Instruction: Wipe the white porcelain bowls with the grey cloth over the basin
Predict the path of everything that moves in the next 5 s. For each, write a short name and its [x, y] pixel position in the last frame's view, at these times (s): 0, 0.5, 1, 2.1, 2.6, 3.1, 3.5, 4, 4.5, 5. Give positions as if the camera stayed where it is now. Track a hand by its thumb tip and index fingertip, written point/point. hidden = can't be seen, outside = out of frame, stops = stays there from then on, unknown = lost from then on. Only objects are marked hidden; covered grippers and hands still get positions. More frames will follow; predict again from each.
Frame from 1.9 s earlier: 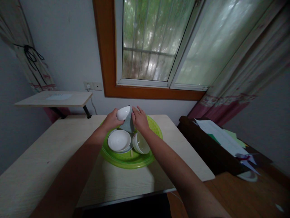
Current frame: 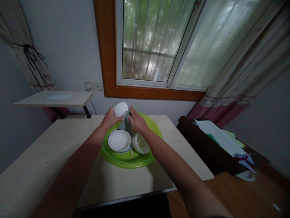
white porcelain bowl: [121, 110] [121, 116] [123, 112] [122, 114] [125, 115] [123, 116] [126, 117] [123, 113] [122, 116] [126, 114]
grey cloth: [126, 122] [129, 109] [129, 122] [128, 109] [132, 127] [132, 112] [132, 128] [130, 124] [127, 112] [132, 125]
left hand: [123, 117]/[116, 112] [125, 122]/[121, 115] [124, 119]/[119, 113] [124, 120]/[120, 114] [125, 123]/[121, 116] [125, 123]/[121, 116] [125, 124]/[122, 117] [124, 120]/[119, 114] stops
right hand: [128, 117]/[128, 107] [125, 120]/[121, 111] [130, 115]/[130, 107] [128, 118]/[124, 109] [133, 112]/[130, 107] [129, 117]/[125, 110] [131, 114]/[129, 107] [130, 115]/[130, 106] [127, 118]/[124, 109] [135, 112]/[132, 108]

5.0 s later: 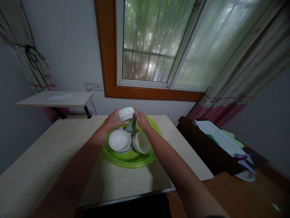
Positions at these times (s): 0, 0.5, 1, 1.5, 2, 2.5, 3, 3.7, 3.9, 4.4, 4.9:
white porcelain bowl: [126, 114] [123, 114] [125, 115] [124, 113] [121, 118] [124, 112] [121, 116] [123, 112] [123, 112] [125, 114] [123, 112]
grey cloth: [132, 125] [130, 110] [132, 126] [132, 124] [126, 110] [131, 124] [127, 110] [131, 127] [130, 116] [133, 127] [131, 123]
right hand: [135, 112]/[133, 108] [129, 118]/[126, 109] [131, 116]/[129, 107] [133, 113]/[132, 108] [125, 122]/[120, 114] [133, 113]/[132, 107] [125, 121]/[122, 111] [131, 114]/[131, 107] [129, 117]/[127, 108] [132, 114]/[131, 106] [132, 115]/[129, 107]

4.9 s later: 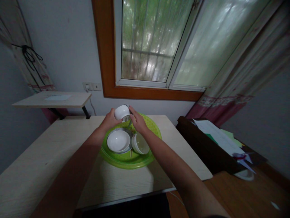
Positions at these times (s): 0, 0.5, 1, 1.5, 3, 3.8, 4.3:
white porcelain bowl: [122, 112] [123, 115] [122, 112] [116, 114] [121, 114] [125, 111] [123, 114]
grey cloth: [130, 124] [130, 123] [130, 123] [122, 109] [127, 121] [127, 123] [131, 115]
right hand: [130, 115]/[128, 107] [130, 115]/[127, 107] [130, 116]/[129, 107] [126, 125]/[117, 116] [130, 117]/[125, 108] [128, 118]/[132, 108] [130, 120]/[131, 107]

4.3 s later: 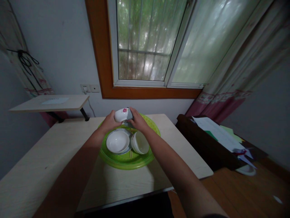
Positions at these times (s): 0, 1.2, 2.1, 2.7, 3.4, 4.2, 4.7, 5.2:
white porcelain bowl: [122, 114] [123, 114] [121, 113] [114, 115] [117, 111] [122, 113] [117, 117] [122, 115]
grey cloth: [130, 115] [134, 123] [133, 122] [122, 110] [127, 121] [130, 120] [122, 113] [128, 123]
right hand: [129, 121]/[129, 107] [132, 113]/[129, 110] [131, 114]/[128, 109] [123, 123]/[116, 115] [127, 118]/[123, 109] [132, 113]/[130, 107] [124, 122]/[117, 115] [130, 113]/[127, 107]

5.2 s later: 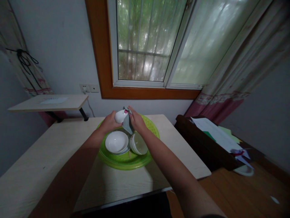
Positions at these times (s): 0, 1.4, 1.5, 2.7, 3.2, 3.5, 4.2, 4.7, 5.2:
white porcelain bowl: [121, 116] [119, 115] [118, 116] [114, 114] [120, 111] [120, 115] stops
grey cloth: [127, 124] [125, 113] [122, 110] [120, 109] [125, 124] [127, 118] [127, 126] [127, 121] [129, 127]
right hand: [129, 114]/[126, 107] [130, 121]/[126, 107] [129, 121]/[121, 110] [122, 123]/[117, 113] [128, 115]/[129, 108] [126, 117]/[125, 108] [129, 114]/[128, 106] [123, 120]/[123, 108] [128, 114]/[127, 106]

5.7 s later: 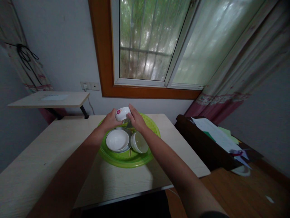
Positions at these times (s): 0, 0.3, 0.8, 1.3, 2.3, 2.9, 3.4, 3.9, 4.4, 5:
white porcelain bowl: [122, 114] [120, 115] [123, 112] [116, 112] [123, 111] [124, 113] [123, 114] [121, 115] [123, 113] [120, 116]
grey cloth: [128, 124] [128, 109] [130, 125] [122, 106] [130, 126] [132, 126] [132, 116] [131, 121] [130, 126] [129, 109]
left hand: [123, 122]/[118, 115] [122, 121]/[119, 115] [122, 121]/[117, 114] [121, 116]/[114, 112] [121, 119]/[116, 113] [121, 121]/[118, 112] stops
right hand: [128, 114]/[128, 105] [122, 120]/[120, 109] [131, 112]/[131, 106] [122, 121]/[119, 110] [126, 116]/[131, 105] [127, 119]/[129, 107] [126, 119]/[128, 106] [125, 118]/[123, 108] [129, 114]/[130, 107] [123, 119]/[121, 109]

